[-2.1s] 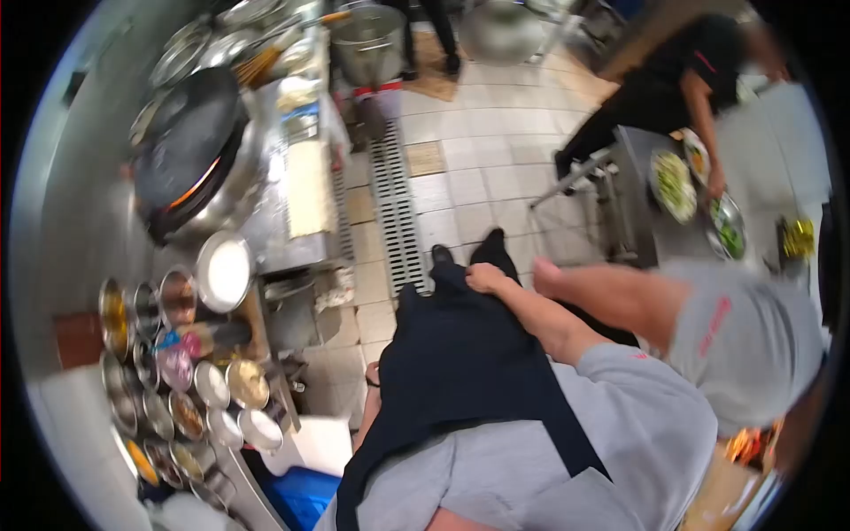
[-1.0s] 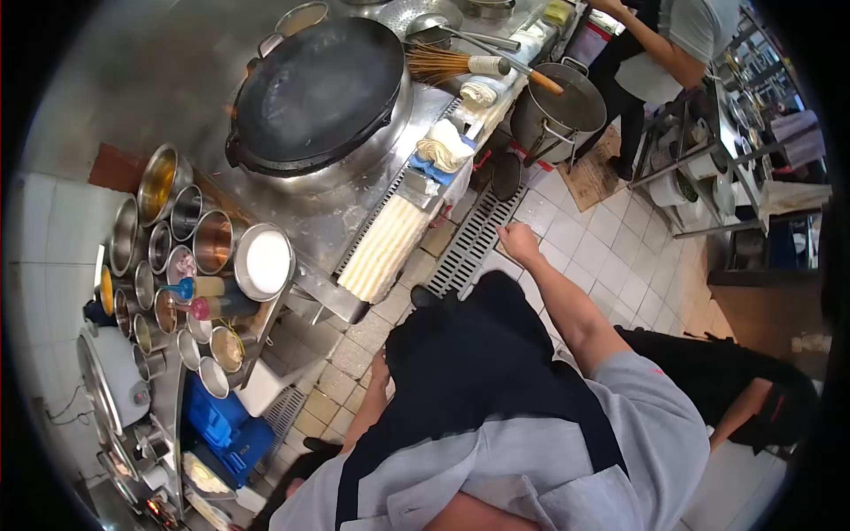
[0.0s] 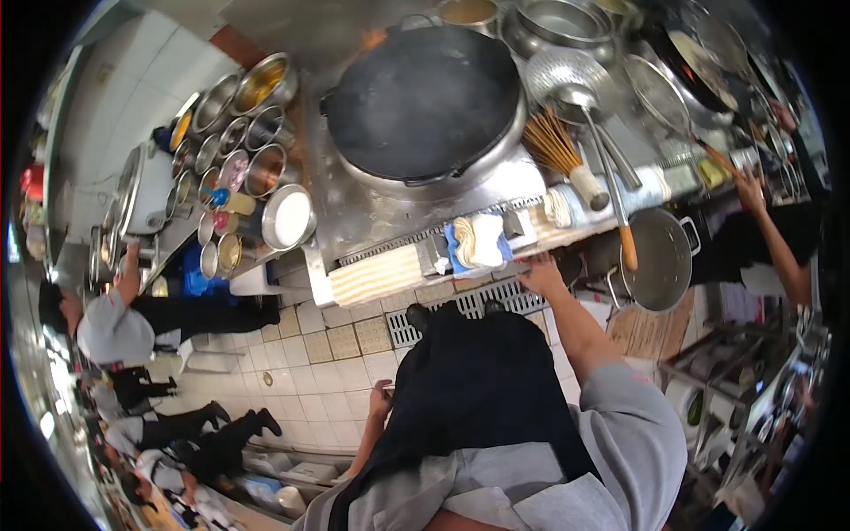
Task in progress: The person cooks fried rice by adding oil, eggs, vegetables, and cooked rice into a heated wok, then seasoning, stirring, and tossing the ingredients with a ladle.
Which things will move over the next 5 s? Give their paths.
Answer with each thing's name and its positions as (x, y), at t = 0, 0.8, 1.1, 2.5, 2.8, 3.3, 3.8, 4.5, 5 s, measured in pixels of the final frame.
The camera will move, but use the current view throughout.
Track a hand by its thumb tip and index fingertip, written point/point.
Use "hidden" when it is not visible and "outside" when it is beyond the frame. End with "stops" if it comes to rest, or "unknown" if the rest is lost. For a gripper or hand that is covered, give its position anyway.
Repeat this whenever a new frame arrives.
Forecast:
long steel ladle with wooden handle: (604, 166) (505, 82) (256, 108) (357, 151) (413, 160) (249, 142) (161, 160) (160, 164) (162, 157)
left hand: (390, 393)/(388, 382) (376, 381)/(372, 376) (321, 367)/(322, 361) (300, 366)/(302, 359) (295, 373)/(296, 367) (278, 357)/(280, 353) (279, 378)/(282, 374) (268, 360)/(271, 355) (279, 367)/(282, 364)
right hand: (525, 273)/(536, 256) (510, 200)/(505, 181) (248, 160)/(251, 157) (343, 199)/(334, 192) (377, 216)/(380, 207) (227, 229)/(242, 200) (150, 190)/(154, 184) (149, 188)/(149, 187) (144, 173)/(147, 175)

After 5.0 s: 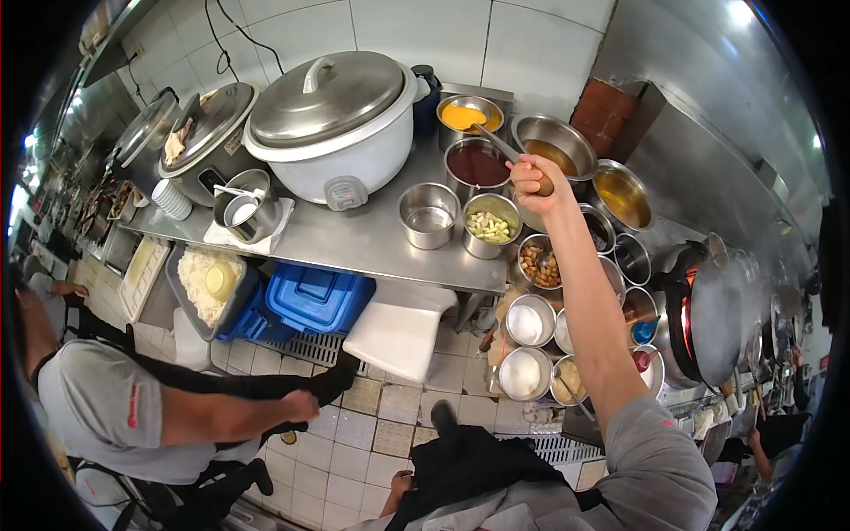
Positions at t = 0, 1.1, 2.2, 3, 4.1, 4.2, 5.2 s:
long steel ladle with wooden handle: (499, 143) (574, 154) (761, 398) (744, 392) (748, 382) (749, 381) (748, 399)
left hand: (411, 477)/(411, 472) (417, 479)/(416, 472) (530, 503)/(528, 496) (682, 445)/(685, 426) (641, 486)/(633, 475) (626, 499)/(615, 491) (616, 527)/(612, 527)
right hand: (522, 155)/(513, 160) (605, 188)/(578, 175) (745, 427)/(745, 422) (737, 420)/(742, 404) (743, 399)/(741, 394) (741, 404)/(739, 398) (738, 418)/(739, 418)

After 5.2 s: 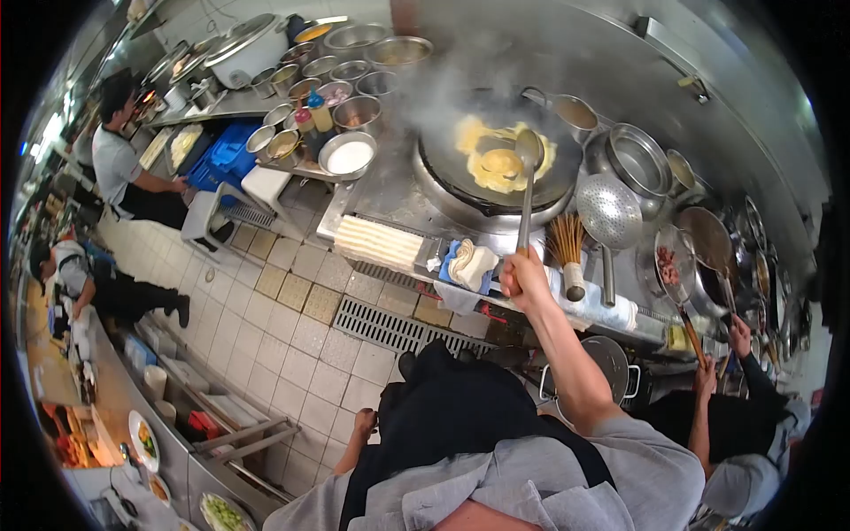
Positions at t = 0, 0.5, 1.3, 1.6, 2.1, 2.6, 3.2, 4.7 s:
long steel ladle with wooden handle: (526, 210) (524, 219) (475, 205) (495, 187) (514, 190) (523, 203) (554, 228) (502, 196)
steel bowl for chopped vegetables and rice: (226, 515) (226, 515) (213, 517) (218, 512) (218, 399) (411, 166) (508, 107) (231, 516)
left hand: (377, 413)/(378, 413) (373, 427)/(369, 421) (239, 521)/(238, 518) (240, 513)/(231, 518) (238, 438)/(241, 435) (363, 207)/(361, 198) (477, 117)/(475, 116) (276, 506)/(280, 504)
right hand: (512, 246)/(516, 247) (528, 255)/(535, 256) (508, 218)/(515, 229) (496, 219)/(503, 223) (494, 235)/(501, 228) (521, 259)/(527, 244) (543, 305)/(548, 293) (509, 236)/(513, 225)

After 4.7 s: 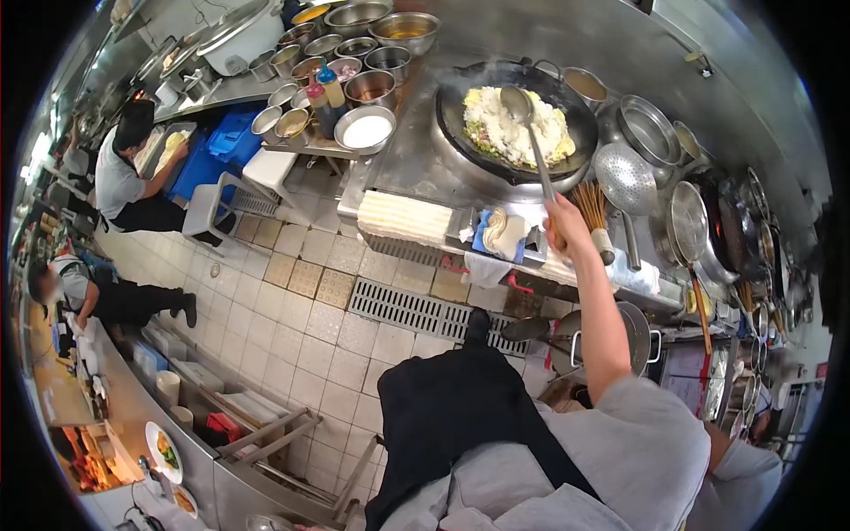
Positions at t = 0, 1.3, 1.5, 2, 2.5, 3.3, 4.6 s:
long steel ladle with wooden handle: (539, 162) (565, 149) (571, 155) (563, 169) (567, 163) (565, 176) (545, 191)
large black wok: (515, 119) (515, 119) (515, 119) (515, 119) (518, 123) (512, 144) (531, 114)
folded white cloth: (503, 234) (510, 227) (510, 226) (469, 201) (476, 172) (469, 229) (486, 184)
left hand: (313, 505)/(317, 502) (524, 244)/(512, 211) (521, 236)/(512, 211) (466, 176)/(488, 185) (476, 141)/(486, 160) (482, 210)/(484, 205) (500, 172)/(498, 173)
right hand: (550, 201)/(550, 191) (593, 188)/(591, 178) (599, 203)/(597, 190) (591, 207)/(588, 197) (580, 195)/(582, 189) (599, 233)/(605, 206) (504, 307)/(510, 299)

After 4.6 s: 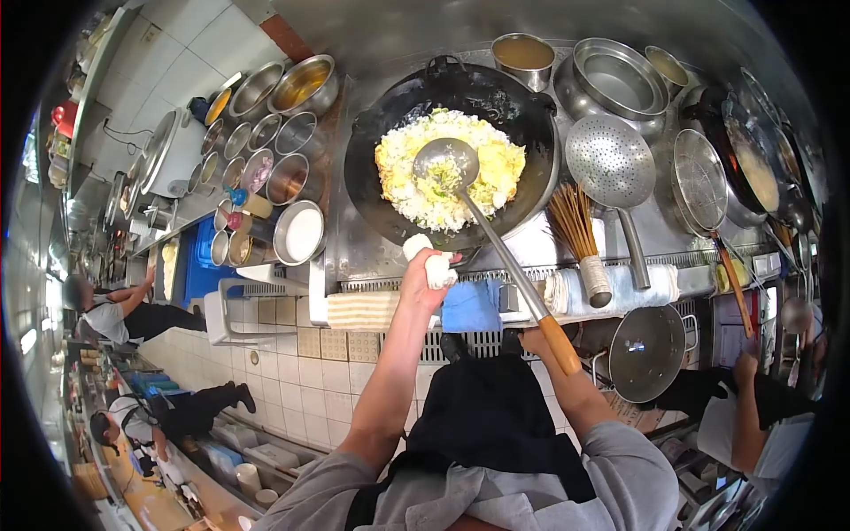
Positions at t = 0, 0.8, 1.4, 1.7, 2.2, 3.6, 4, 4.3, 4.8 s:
long steel ladle with wooden handle: (499, 248) (493, 146) (491, 84) (470, 90) (481, 107) (460, 82) (492, 125) (431, 123) (423, 81)
large black wok: (449, 157) (442, 173) (436, 210) (442, 188) (438, 209) (430, 157) stops
folded white cloth: (430, 262) (438, 277) (431, 341) (444, 316) (436, 340) (428, 253) (398, 280) (363, 332) (363, 364)
left hand: (436, 251)/(437, 249) (441, 272)/(445, 270) (441, 323)/(445, 316) (445, 300)/(453, 296) (447, 324)/(451, 315) (431, 244)/(436, 245) (399, 265)/(408, 263) (363, 317)/(369, 313) (354, 356)/(369, 346)
right hand: (517, 340)/(521, 327) (499, 93)/(513, 121) outside outside/(439, 37) outside/(459, 56) outside (444, 36)/(465, 72) (368, 49)/(398, 73) (337, 19)/(350, 40)

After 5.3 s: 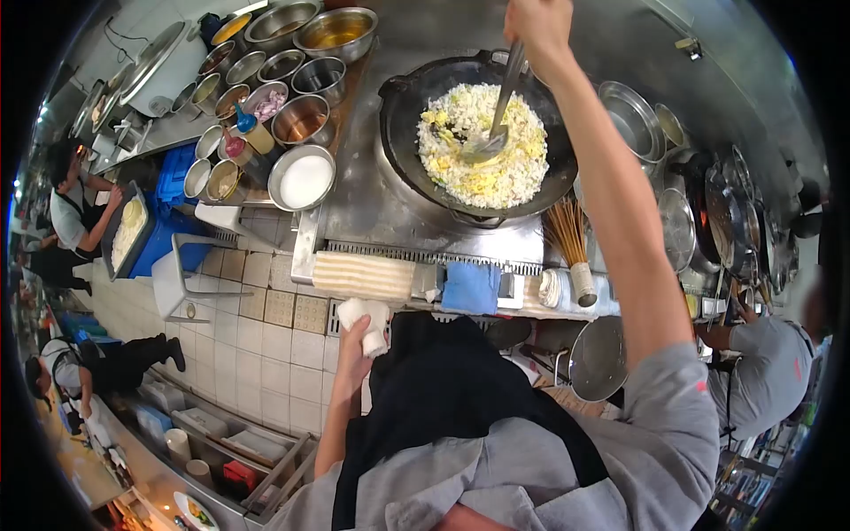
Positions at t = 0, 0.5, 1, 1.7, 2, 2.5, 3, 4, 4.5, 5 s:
long steel ladle with wooden handle: (510, 77) (565, 127) (522, 120) (575, 148) (575, 136) (591, 119) (617, 119) (579, 138) (521, 131) (574, 150)
large black wok: (479, 137) (479, 137) (479, 137) (491, 159) (490, 145) (487, 166) (482, 184) (489, 136) stops
folded white cloth: (365, 324) (364, 317) (423, 256) (458, 242) (452, 235) (439, 279) (424, 303) (399, 247) (365, 265) (365, 266)
left hand: (365, 315)/(373, 306) (361, 306)/(372, 297) (430, 247)/(432, 244) (459, 229)/(464, 230) (453, 232)/(460, 234) (446, 269)/(449, 266) (441, 285)/(444, 281) (410, 231)/(409, 229) (367, 252)/(372, 252) (367, 252)/(373, 251)
right hand: outside/(515, 5) (624, 43)/(631, 68) (578, 73)/(580, 100) (668, 112)/(666, 134) (670, 74)/(659, 90) (672, 58)/(663, 85) (711, 60)/(705, 85) (624, 89)/(626, 120) (575, 89)/(578, 114) (610, 91)/(610, 127)

